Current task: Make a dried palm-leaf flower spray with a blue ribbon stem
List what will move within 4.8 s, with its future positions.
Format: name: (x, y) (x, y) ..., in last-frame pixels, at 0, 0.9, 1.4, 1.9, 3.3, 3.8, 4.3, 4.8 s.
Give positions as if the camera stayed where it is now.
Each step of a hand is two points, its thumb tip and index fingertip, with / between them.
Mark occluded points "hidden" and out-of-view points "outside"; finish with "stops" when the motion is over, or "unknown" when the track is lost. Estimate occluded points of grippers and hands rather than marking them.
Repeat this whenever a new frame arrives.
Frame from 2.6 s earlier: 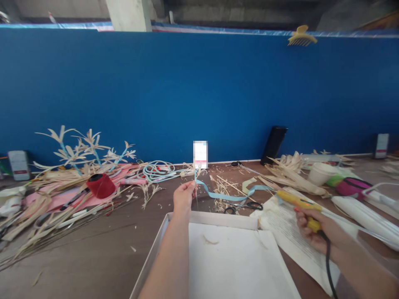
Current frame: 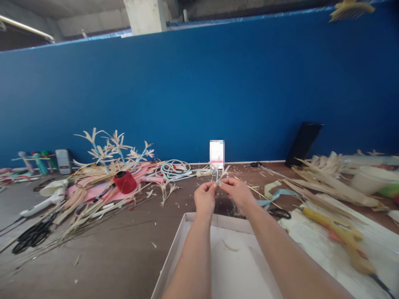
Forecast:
dried palm-leaf flower on wire stem: (218, 176) (218, 176) (219, 175) (220, 175) (226, 176) stops
light blue ribbon: (264, 202) (265, 203) (266, 203) (267, 203) (274, 197) stops
left hand: (216, 183)/(217, 183) (217, 183)/(217, 183) (215, 184)/(217, 184) (216, 185)/(217, 184) (222, 189)/(224, 188) (221, 184)/(225, 189) (223, 186)/(223, 189) (219, 185)/(222, 187)
right hand: (219, 182)/(217, 182) (221, 182)/(220, 182) (221, 182)/(219, 183) (221, 181)/(220, 183) (224, 179)/(228, 187) (225, 179)/(228, 187) (224, 179)/(226, 186) (226, 181)/(225, 185)

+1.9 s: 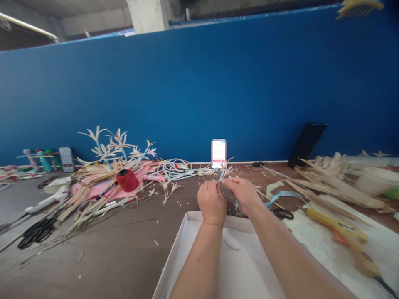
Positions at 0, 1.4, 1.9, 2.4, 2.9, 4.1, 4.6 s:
dried palm-leaf flower on wire stem: (223, 174) (228, 176) (228, 176) (227, 175) (228, 173) (232, 170) (232, 170)
light blue ribbon: (270, 203) (277, 197) (277, 196) (277, 197) (277, 196) (281, 195) (282, 195)
left hand: (218, 185)/(220, 184) (224, 189)/(227, 187) (224, 183)/(227, 188) (226, 186)/(225, 189) (222, 185)/(224, 187) (225, 182)/(226, 178) (225, 179)/(228, 180)
right hand: (224, 180)/(222, 183) (227, 178)/(230, 187) (227, 179)/(230, 186) (227, 178)/(228, 186) (228, 181)/(227, 185) (231, 176)/(231, 181) (232, 177)/(232, 180)

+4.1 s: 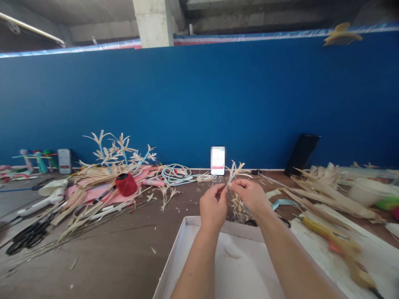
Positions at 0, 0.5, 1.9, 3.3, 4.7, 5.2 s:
left hand: (225, 189)/(225, 185) (224, 186)/(228, 187) (223, 190)/(225, 190) (220, 188)/(221, 178) (233, 192)/(234, 197) (235, 193)/(235, 196)

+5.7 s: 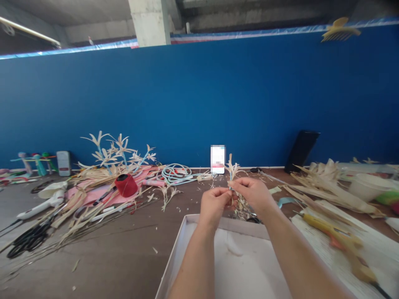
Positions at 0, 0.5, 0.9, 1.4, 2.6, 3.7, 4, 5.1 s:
left hand: (234, 190)/(235, 192) (231, 189)/(233, 192) (228, 189)/(232, 192) (228, 188)/(232, 190) (230, 188)/(230, 189) (226, 188)/(228, 188) (225, 188)/(227, 188) (232, 187)/(235, 188)
right hand: (231, 182)/(231, 189) (230, 183)/(228, 188) (228, 185)/(228, 189) (227, 182)/(227, 187) (231, 184)/(227, 186) (233, 181)/(230, 180) (230, 183)/(227, 184) (233, 182)/(230, 186)

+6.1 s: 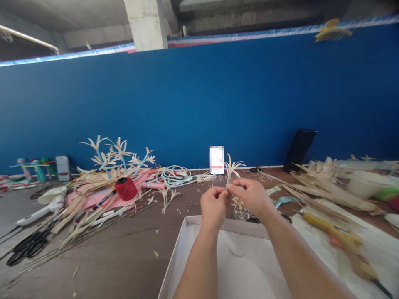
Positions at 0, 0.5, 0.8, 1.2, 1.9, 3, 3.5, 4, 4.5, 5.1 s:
dried palm-leaf flower on wire stem: (229, 177) (230, 177) (230, 177) (226, 177) (233, 177) (222, 186) (220, 186) (218, 186) (222, 183) (221, 184)
left hand: (229, 189)/(229, 192) (227, 190)/(228, 191) (224, 190)/(227, 191) (223, 189)/(225, 191) (221, 183)/(223, 181) (227, 192)/(226, 194) (226, 190)/(223, 194) (222, 189)/(220, 193) (221, 185)/(221, 187) (224, 190)/(224, 189)
right hand: (230, 185)/(229, 190) (232, 188)/(229, 191) (231, 188)/(228, 191) (225, 186)/(226, 190) (233, 187)/(235, 193) (229, 199)/(231, 203) (227, 197)/(227, 201) (226, 196)/(224, 200) stops

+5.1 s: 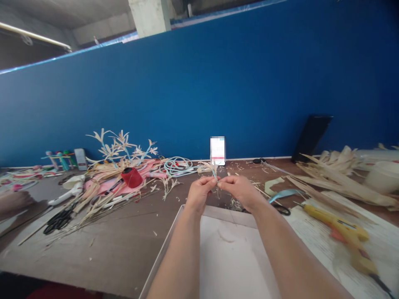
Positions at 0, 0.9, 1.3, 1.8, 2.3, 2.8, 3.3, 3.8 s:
right hand: (219, 183)/(219, 187) (224, 185)/(227, 189) (224, 187)/(222, 188) (225, 187)/(225, 189) (225, 184)/(224, 187) (223, 182)/(223, 185) (229, 169)/(222, 178) (227, 180)/(228, 188)

